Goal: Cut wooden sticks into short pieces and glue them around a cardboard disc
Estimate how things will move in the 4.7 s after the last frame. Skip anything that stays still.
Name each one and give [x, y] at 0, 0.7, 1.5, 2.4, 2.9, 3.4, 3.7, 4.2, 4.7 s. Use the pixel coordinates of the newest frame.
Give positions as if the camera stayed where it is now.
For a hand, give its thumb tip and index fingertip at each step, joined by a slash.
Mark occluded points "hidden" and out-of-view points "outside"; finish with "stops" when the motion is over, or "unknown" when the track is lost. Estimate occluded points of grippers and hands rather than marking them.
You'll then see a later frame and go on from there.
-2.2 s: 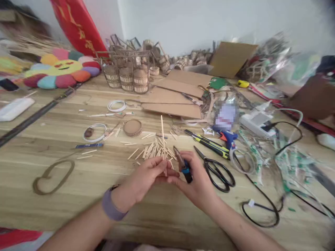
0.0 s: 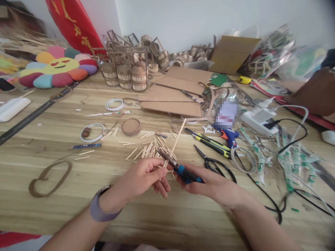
blue-handled needle-nose pliers: [181, 169] [181, 173] [179, 171] [177, 168] [188, 167] [179, 164] [178, 164] [176, 163] [187, 168]
long wooden stick: [176, 142] [181, 146] [180, 143] [182, 143] [190, 148] [195, 160] [194, 160] [194, 160] [187, 163]
left hand: [174, 170]/[169, 178] [175, 173]/[174, 183] [171, 167]/[169, 178] [167, 164]/[165, 177] [167, 166]/[164, 177] [164, 173]/[164, 179] [163, 175]/[163, 180] [161, 175]/[161, 181] [171, 160]/[171, 173]
right hand: [185, 188]/[177, 180] [186, 194]/[176, 182] [182, 188]/[171, 177] [179, 185]/[171, 177] [182, 168]/[178, 162] [178, 169]/[177, 164] [176, 169]/[177, 167] [176, 168]/[178, 169] [180, 173]/[180, 174]

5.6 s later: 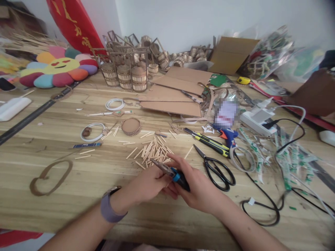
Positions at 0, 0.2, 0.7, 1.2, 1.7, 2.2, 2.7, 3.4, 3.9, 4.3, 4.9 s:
blue-handled needle-nose pliers: [175, 175] [177, 172] [173, 167] [186, 166] [184, 171] [183, 174] [182, 173] [180, 171] [180, 172] [181, 174] [196, 164]
long wooden stick: [183, 161] [183, 158] [174, 146] [166, 140] [174, 148] [179, 154] [179, 153] [178, 150] [179, 152] [181, 153] [179, 156]
short wooden stick piece: hidden hidden hidden [158, 154] [164, 163] [167, 166] [168, 166] [164, 163] [166, 164] [166, 165] [168, 162]
left hand: [180, 180]/[179, 183] [182, 176]/[176, 185] [172, 169]/[176, 172] [167, 155]/[165, 165] [174, 164]/[171, 175] [178, 169]/[174, 181] [178, 169]/[174, 182] [172, 164]/[169, 175] [171, 165]/[171, 178] [170, 165]/[171, 179] [167, 166]/[164, 177]
right hand: [173, 182]/[165, 156] [175, 178]/[168, 154] [169, 175]/[168, 154] [181, 174]/[174, 170] [180, 181]/[170, 175] [183, 188]/[175, 183] [180, 188]/[177, 184] [177, 185]/[172, 181] [180, 188]/[176, 182] [179, 185]/[174, 182] [185, 162]/[183, 158]

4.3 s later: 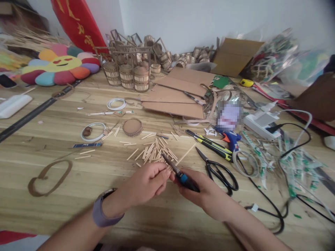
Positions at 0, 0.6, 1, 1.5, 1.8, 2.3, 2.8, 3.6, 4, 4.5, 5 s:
blue-handled needle-nose pliers: [183, 178] [199, 168] [185, 168] [187, 167] [192, 172] [185, 177] [190, 172] [184, 171] [189, 179] [186, 180] [185, 180]
long wooden stick: [184, 156] [182, 159] [185, 166] [179, 172] [178, 178] [174, 173] [171, 162] [165, 160] [167, 154] [177, 165] [179, 166]
short wooden stick piece: [168, 169] [169, 165] hidden hidden hidden hidden [166, 164] [163, 162] [160, 159] [168, 171] [169, 172]
left hand: [172, 169]/[173, 183] [169, 169]/[166, 180] [168, 175]/[167, 179] [171, 175]/[167, 185] [176, 165]/[171, 176] [183, 175]/[177, 185] [180, 169]/[175, 178] [175, 165]/[174, 172] [171, 163]/[169, 172] [179, 175]/[173, 188] [180, 176]/[174, 189]
right hand: [181, 190]/[176, 186] [188, 165]/[186, 161] [180, 169]/[182, 171] [179, 170]/[183, 173] [182, 175]/[181, 176] [179, 181]/[171, 159] [176, 174]/[178, 153] [169, 184]/[173, 160] [180, 185]/[177, 186] [178, 188]/[173, 189] [176, 193]/[175, 189]

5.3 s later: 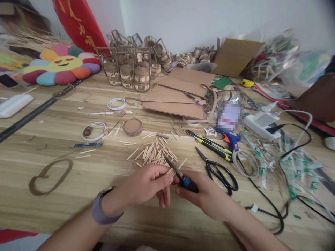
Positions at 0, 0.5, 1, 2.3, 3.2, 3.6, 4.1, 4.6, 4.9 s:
blue-handled needle-nose pliers: [185, 181] [185, 178] [185, 180] [184, 179] [184, 180] [201, 162] [181, 171] [189, 167] [172, 188]
long wooden stick: [181, 166] [180, 164] [180, 165] [179, 163] [180, 164] [178, 159] [173, 172] hidden hidden
short wooden stick piece: [170, 172] [168, 168] [169, 168] [164, 168] [165, 170] [163, 165] hidden hidden hidden
left hand: [180, 176]/[173, 189] [175, 170]/[170, 183] [176, 170]/[174, 184] [173, 169]/[167, 180] [171, 173]/[169, 183] [168, 168]/[162, 179] [167, 174]/[172, 172] [169, 170]/[167, 182] [178, 175]/[172, 183]
right hand: [178, 192]/[178, 191] [176, 188]/[175, 187] [178, 192]/[180, 191] [176, 187]/[176, 187] [175, 187]/[177, 191] [189, 162]/[187, 157] [180, 173]/[181, 173] [181, 169]/[184, 172] [169, 194]/[163, 182]

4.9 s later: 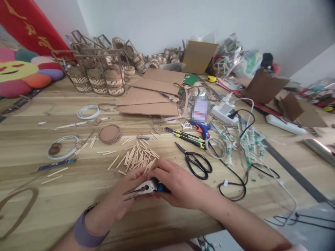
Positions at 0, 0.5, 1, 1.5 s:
blue-handled needle-nose pliers: [155, 186] [154, 177] [164, 154] [180, 143]
left hand: [157, 173]/[154, 182] [149, 174]/[143, 187] [134, 163]/[140, 162] [132, 161]/[140, 152]
right hand: [153, 193]/[145, 183] [155, 184]/[144, 173] [161, 158]/[158, 153] [175, 143]/[174, 141]

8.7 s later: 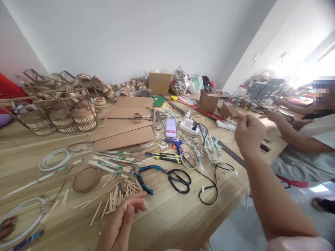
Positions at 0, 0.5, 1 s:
chopsticks in green-printed clear wrapper: hidden [207, 135] [199, 134]
right hand: [236, 119]/[232, 124] [205, 140]/[208, 138] [200, 143]/[204, 141]

